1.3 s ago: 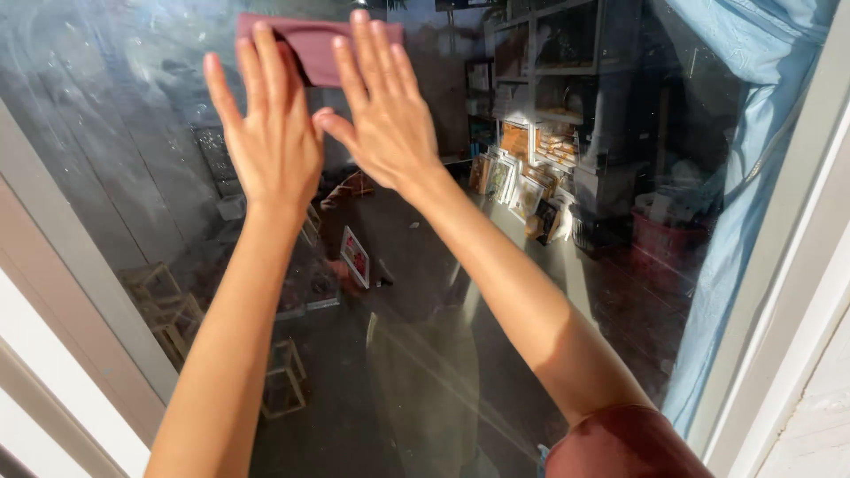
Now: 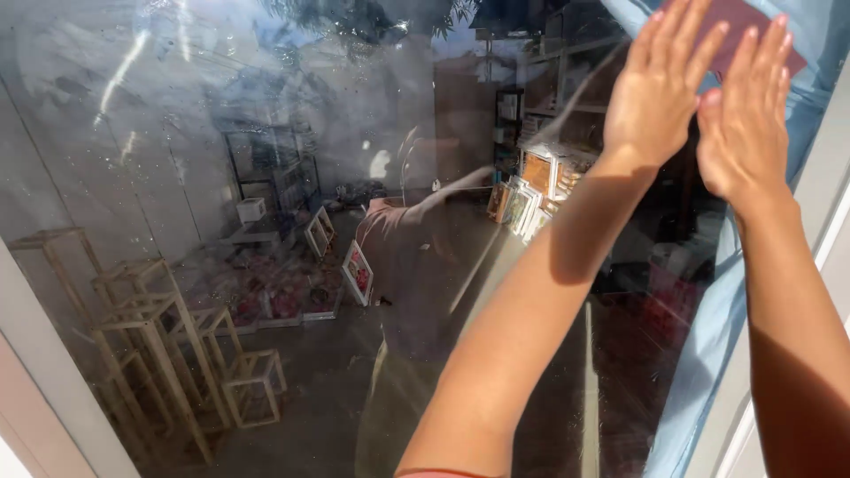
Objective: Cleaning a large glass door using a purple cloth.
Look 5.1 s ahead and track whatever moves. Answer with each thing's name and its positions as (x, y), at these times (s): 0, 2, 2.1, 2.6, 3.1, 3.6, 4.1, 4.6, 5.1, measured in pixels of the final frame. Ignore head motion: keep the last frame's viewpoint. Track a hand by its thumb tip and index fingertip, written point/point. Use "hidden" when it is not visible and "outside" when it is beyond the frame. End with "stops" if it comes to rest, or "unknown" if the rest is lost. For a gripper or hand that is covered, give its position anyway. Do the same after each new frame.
purple cloth: (733, 37) (691, 37) (743, 73) (721, 133) (251, 143) (218, 201) (686, 155) (812, 235) (498, 181)
right hand: (700, 86)/(748, 26) (658, 85)/(697, 22) (717, 139)/(772, 78) (684, 191)/(739, 150) (239, 222)/(279, 148) (238, 278)/(252, 200) (658, 222)/(713, 168) (783, 277)/(827, 240) (477, 237)/(529, 192)

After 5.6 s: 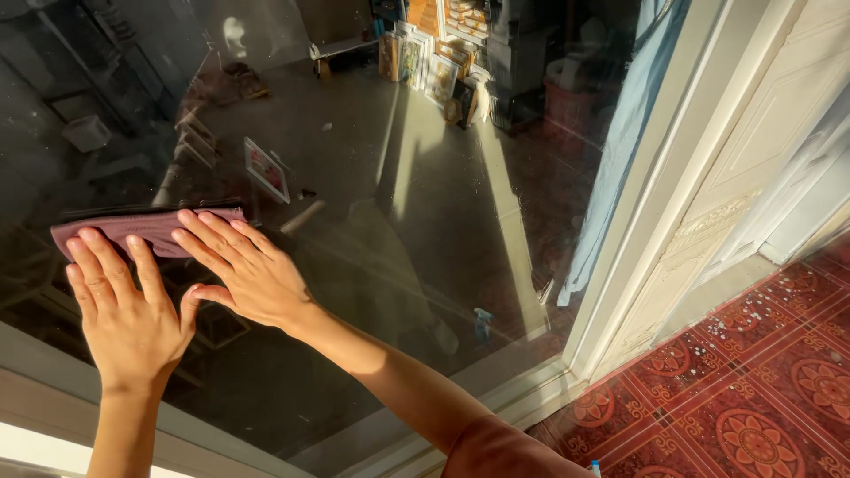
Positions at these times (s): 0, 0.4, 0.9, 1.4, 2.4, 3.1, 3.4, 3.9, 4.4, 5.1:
purple cloth: (149, 232) (299, 171) (580, 126) (593, 169) (226, 279) (563, 187) (606, 181) (597, 145) (199, 176) (222, 69)
left hand: (199, 280)/(132, 234) (323, 220)/(286, 162) (562, 167)/(576, 124) (579, 198)/(594, 161) (249, 316)/(216, 274) (545, 221)/(568, 184) (596, 208)/(614, 178) (580, 180)/(595, 143) (245, 231)/(171, 184) (243, 138)/(156, 71)
right hand: (187, 287)/(182, 219) (307, 235)/(315, 175) (559, 168)/(576, 138) (579, 195)/(593, 174) (248, 326)/(253, 273) (550, 215)/(565, 188) (592, 205)/(595, 187) (591, 166)/(600, 141) (218, 236)/(221, 163) (242, 139)/(226, 69)

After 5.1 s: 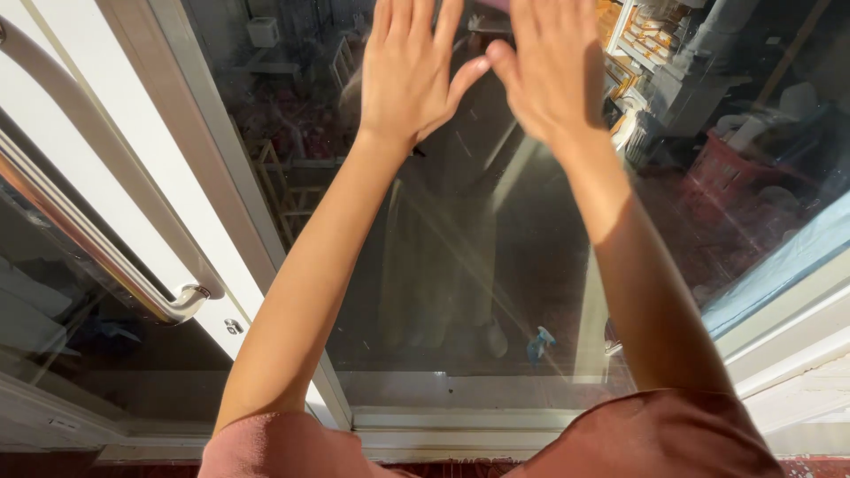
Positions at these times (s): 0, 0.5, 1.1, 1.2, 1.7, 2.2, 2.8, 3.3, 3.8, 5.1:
purple cloth: (491, 4) (472, 157) (459, 258) (442, 228) (393, 156) (305, 28) (345, 262) outside hidden outside
left hand: (479, 79)/outside (598, 72)/(547, 22) (448, 304)/(441, 251) (435, 280)/(423, 224) unknown
right hand: (471, 79)/(495, 5) (605, 53)/(627, 51) (462, 288)/(468, 252) (450, 266)/(454, 224) unknown

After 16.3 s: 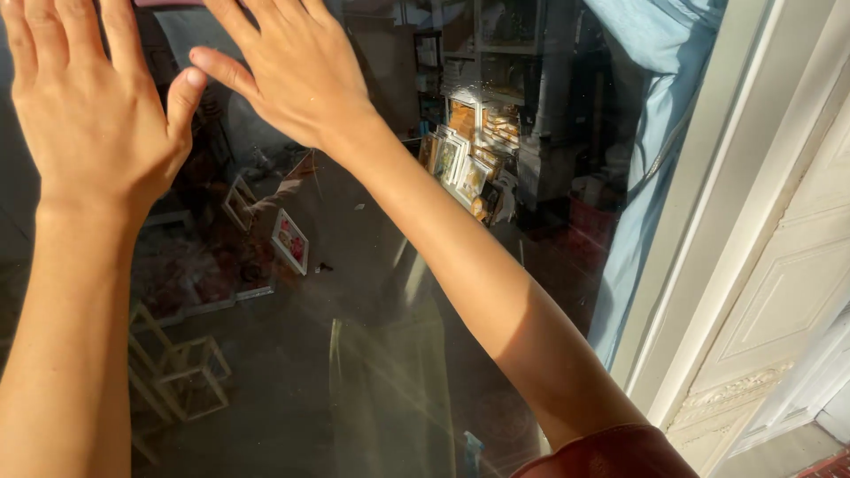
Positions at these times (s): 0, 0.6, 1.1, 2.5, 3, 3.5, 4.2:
purple cloth: (169, 3) (417, 71) (575, 84) (122, 379) (138, 194) (160, 278) (184, 365)
left hand: (204, 82)/outside (444, 138)/(377, 50) (596, 163)/(584, 80) (151, 436)/(100, 378) (169, 273)/(102, 194) (82, 33)/outside (194, 425)/(163, 365)
right hand: (191, 75)/outside (440, 123)/(446, 53) (575, 150)/(606, 100) (151, 424)/(123, 372) (176, 250)/(155, 188) (81, 20)/outside (202, 411)/(195, 361)

